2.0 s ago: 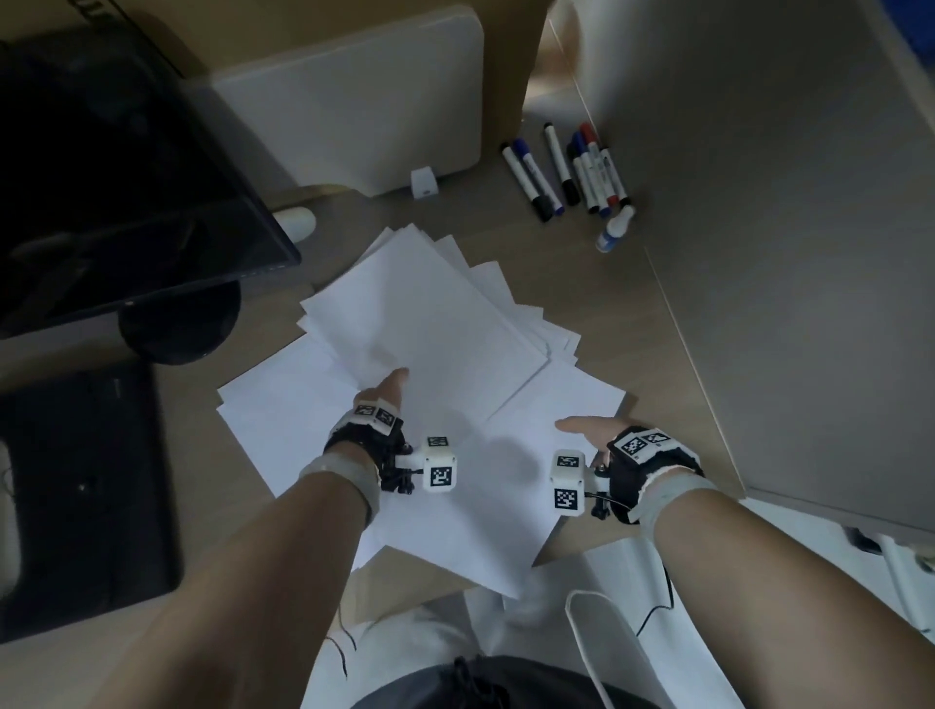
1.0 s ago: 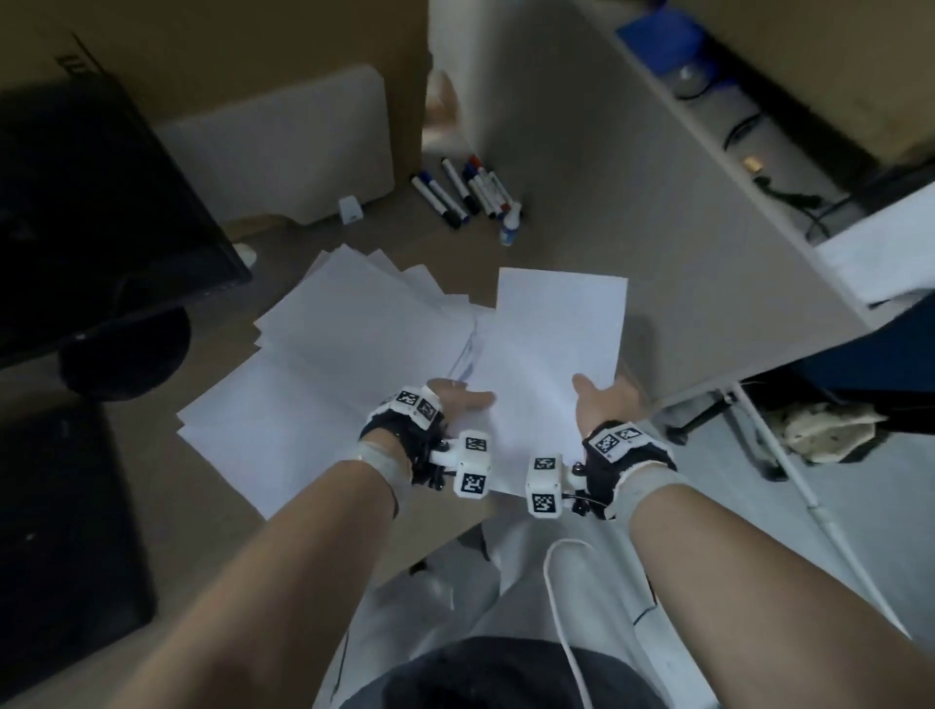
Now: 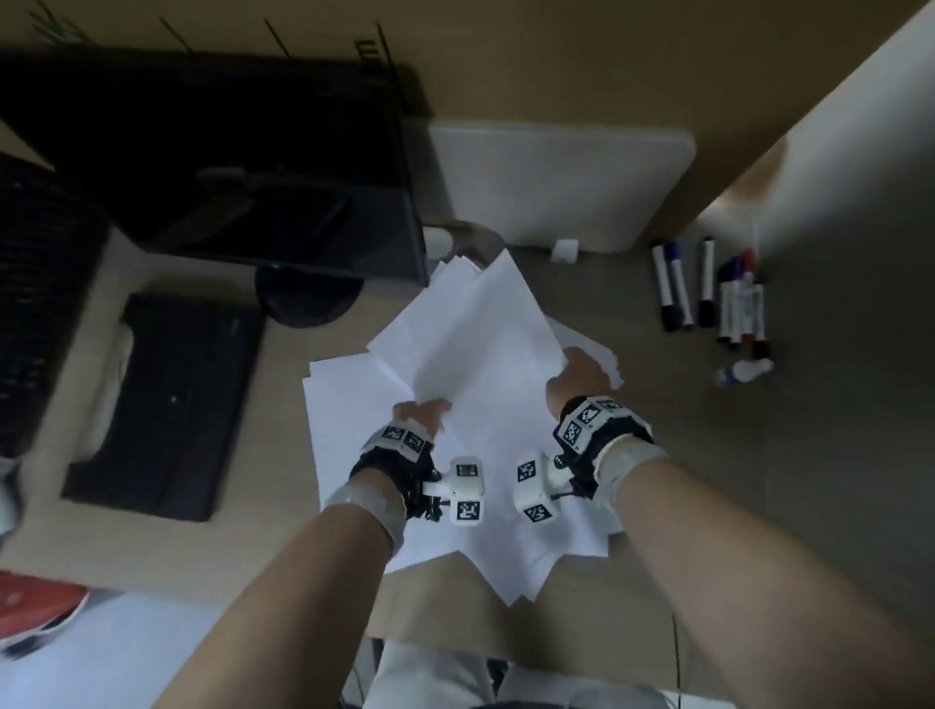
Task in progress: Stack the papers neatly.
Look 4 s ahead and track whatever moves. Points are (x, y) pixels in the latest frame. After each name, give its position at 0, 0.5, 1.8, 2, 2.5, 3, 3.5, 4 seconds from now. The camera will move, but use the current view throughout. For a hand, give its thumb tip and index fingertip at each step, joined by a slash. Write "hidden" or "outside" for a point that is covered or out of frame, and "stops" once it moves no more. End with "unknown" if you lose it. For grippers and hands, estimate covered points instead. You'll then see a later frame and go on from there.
stack of white papers: (489, 380) (486, 378) (500, 414) (504, 411) (517, 406) (525, 402) (544, 319) (515, 368)
left hand: (453, 402)/(437, 411) (443, 401)/(430, 378) (472, 417)/(443, 409) (488, 402)/(456, 415) (494, 406)/(452, 399) (492, 403)/(473, 392) (493, 357)/(481, 338) (443, 381)/(409, 356)
right hand: (566, 379)/(567, 350) (534, 360)/(575, 348) (544, 424)/(593, 413) (549, 414)/(594, 404) (562, 404)/(582, 417) (567, 409)/(589, 408) (605, 382)/(615, 375) (596, 412)/(605, 388)

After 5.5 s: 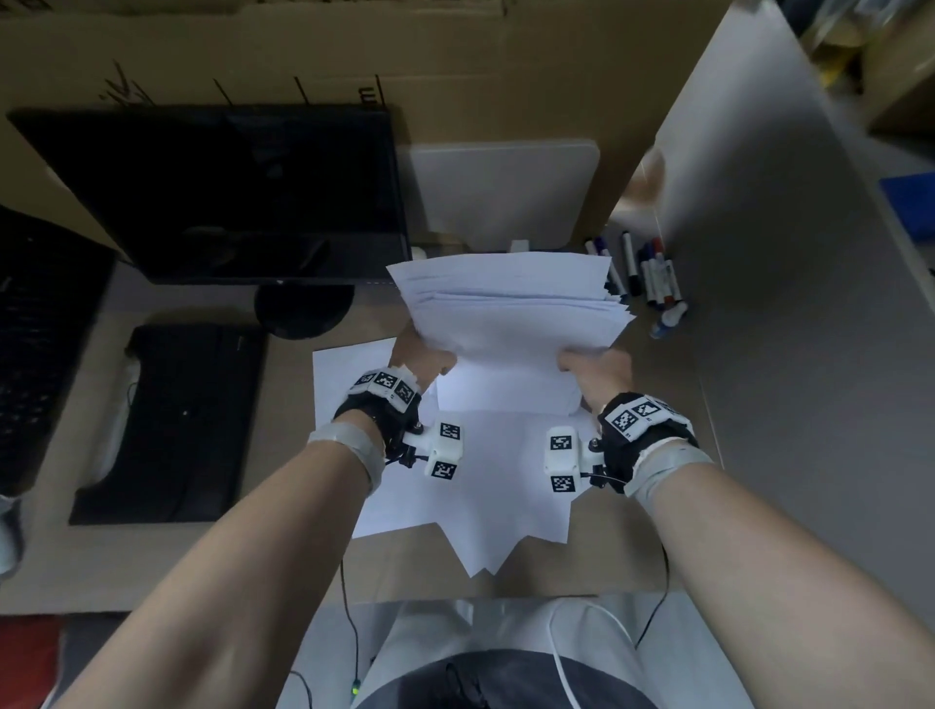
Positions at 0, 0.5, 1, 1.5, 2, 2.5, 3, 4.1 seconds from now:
stack of white papers: (508, 333) (510, 279) (498, 370) (500, 359) (501, 363) (505, 350) stops
right hand: (561, 364)/(576, 366) (565, 316)/(570, 295) (557, 385)/(571, 364) (533, 373)/(547, 376) (540, 380)/(548, 363) (544, 372)/(552, 354) (534, 366)/(548, 355) (581, 278)/(588, 294)

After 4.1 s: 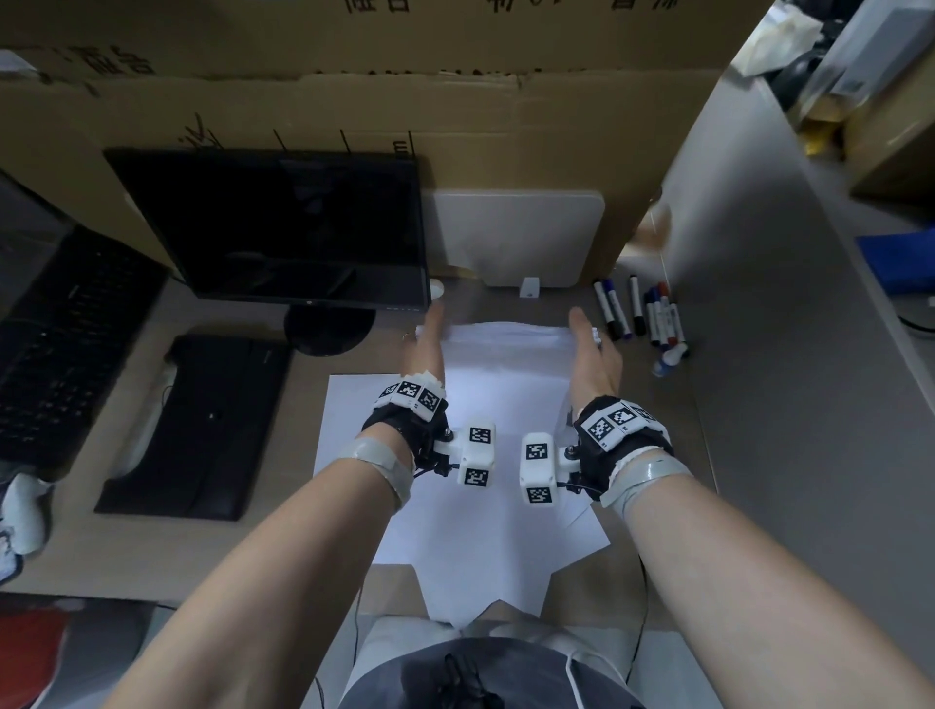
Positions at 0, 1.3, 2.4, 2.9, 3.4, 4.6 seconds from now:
stack of white papers: (505, 373) (517, 319) (532, 342) (529, 340) (540, 286) (526, 303)
left hand: (443, 296)/(421, 329) (482, 276)/(476, 275) (494, 339)/(486, 325) (488, 336)/(475, 331) (499, 300)/(487, 285) (485, 319)/(483, 308)
right hand: (576, 310)/(585, 326) (550, 315)/(585, 306) (551, 360)/(568, 376) (576, 365)/(584, 377) (555, 313)/(567, 309) (540, 322)/(549, 327)

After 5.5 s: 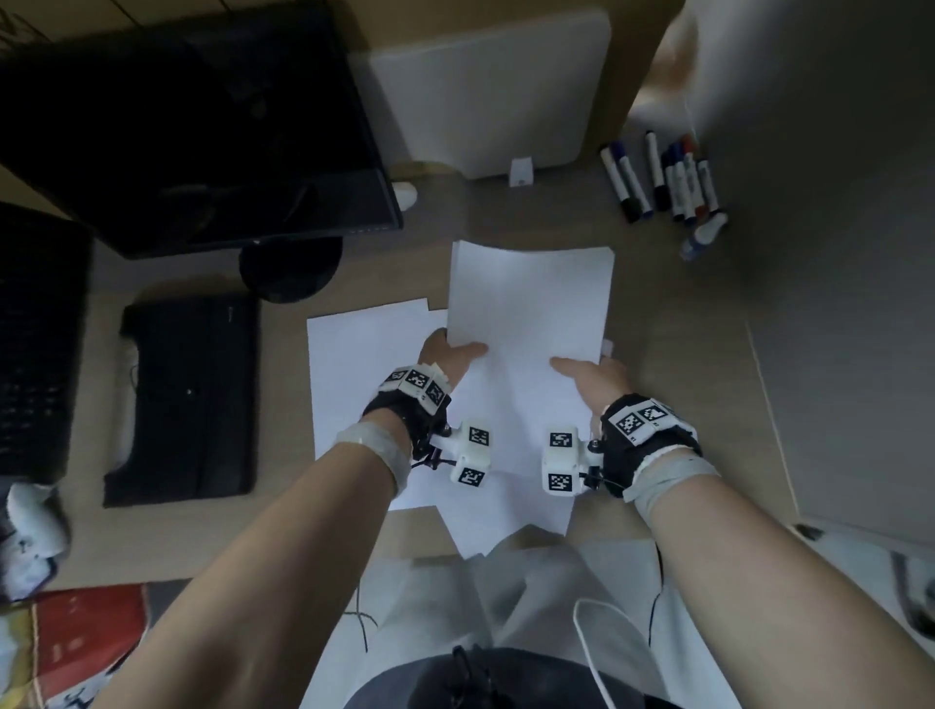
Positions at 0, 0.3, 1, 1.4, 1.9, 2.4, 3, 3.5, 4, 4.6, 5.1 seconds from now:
stack of white papers: (526, 351) (544, 418) (525, 414) (549, 383) (401, 389) (378, 393) (353, 386) (362, 401) (347, 417) (349, 396) (348, 400)
loose white paper sheet: (543, 431) (543, 431) (543, 431) (543, 431) (543, 431) (543, 431) (508, 421) (487, 394) (437, 302) hidden hidden
left hand: (485, 348)/(470, 343) (507, 400)/(489, 388) (484, 395)/(470, 387) (497, 367)/(487, 369) (346, 375)/(342, 379) (338, 377)/(321, 380) (374, 385)/(351, 351) (420, 422)/(398, 392) (390, 353)/(385, 352) (323, 388)/(291, 402) (319, 396)/(302, 420)
right hand: (551, 360)/(572, 357) (563, 423)/(590, 437) (548, 422)/(577, 432) (583, 384)/(620, 395) (436, 368)/(455, 364) (399, 373)/(464, 365) (484, 436)/(511, 415) (494, 393)/(507, 404) (452, 300)/(452, 296) (384, 383)/(457, 369) (386, 381)/(432, 383)

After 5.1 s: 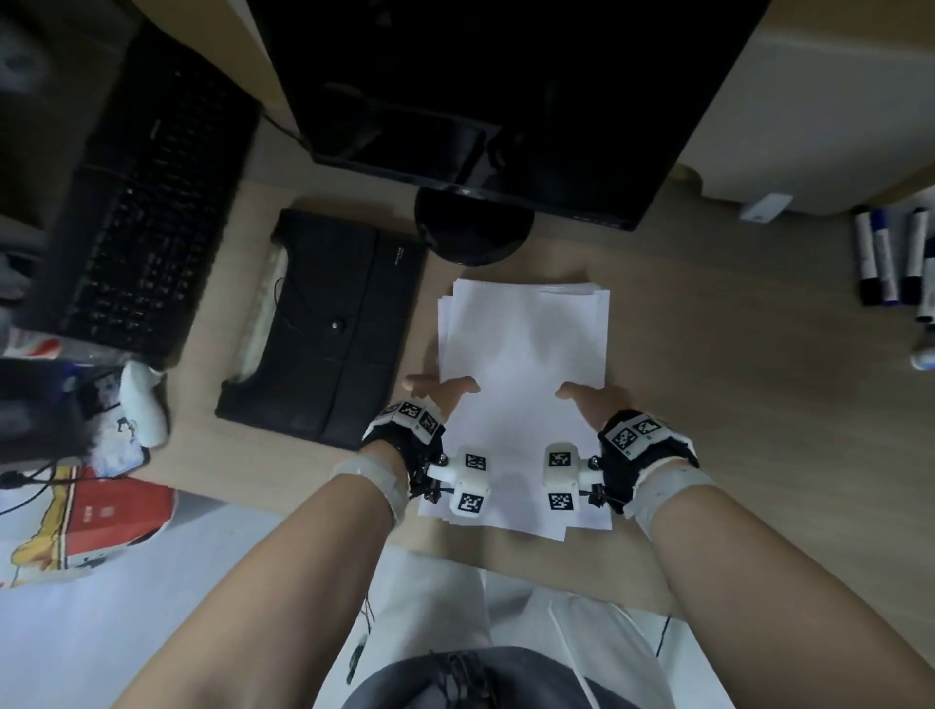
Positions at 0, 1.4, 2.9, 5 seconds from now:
stack of white papers: (520, 402) (545, 395) (771, 288) (743, 221)
left hand: (490, 387)/(443, 398) (499, 399)/(496, 396) (620, 255)/(605, 242) (622, 253)/(597, 248)
right hand: (559, 393)/(594, 406) (580, 398)/(585, 380) (799, 287)/(819, 273) (772, 251)/(782, 239)

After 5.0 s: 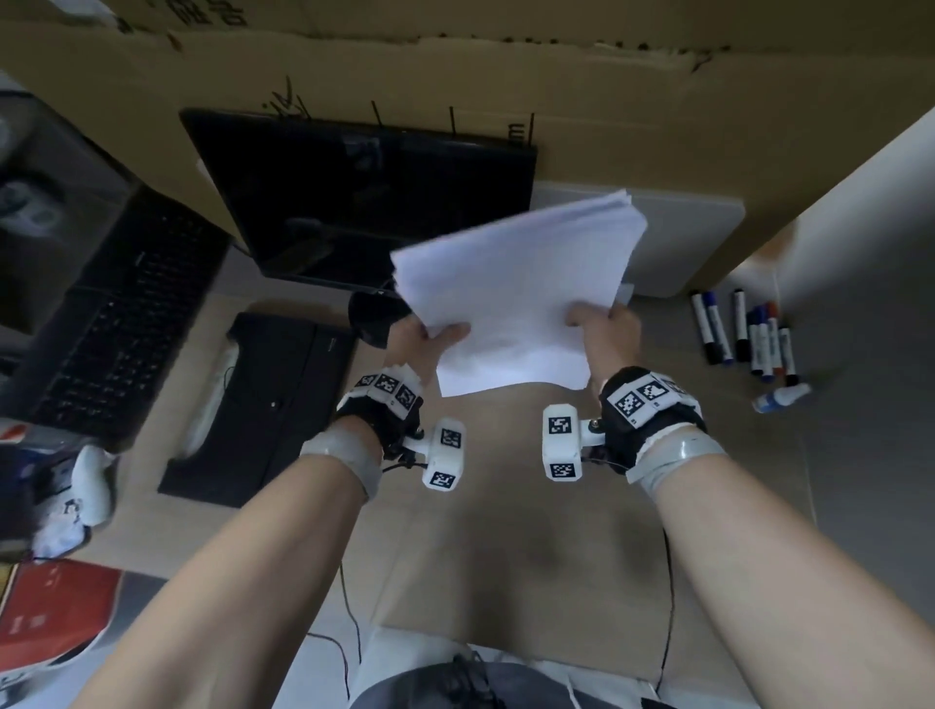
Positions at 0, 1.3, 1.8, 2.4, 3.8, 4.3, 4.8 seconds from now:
stack of white papers: (519, 300) (521, 453) (512, 505) (471, 535) (528, 422) (514, 391) (532, 425)
left hand: (468, 327)/(456, 325) (482, 448)/(470, 453) (458, 538)/(443, 545) (412, 554)/(403, 533) (482, 399)/(475, 418) (487, 388)/(448, 389) (509, 415)/(478, 422)
right hand: (567, 320)/(568, 311) (551, 422)/(565, 437) (538, 549)/(553, 561) (509, 534)/(529, 538) (582, 428)/(590, 424) (527, 370)/(571, 392) (560, 405)/(583, 435)

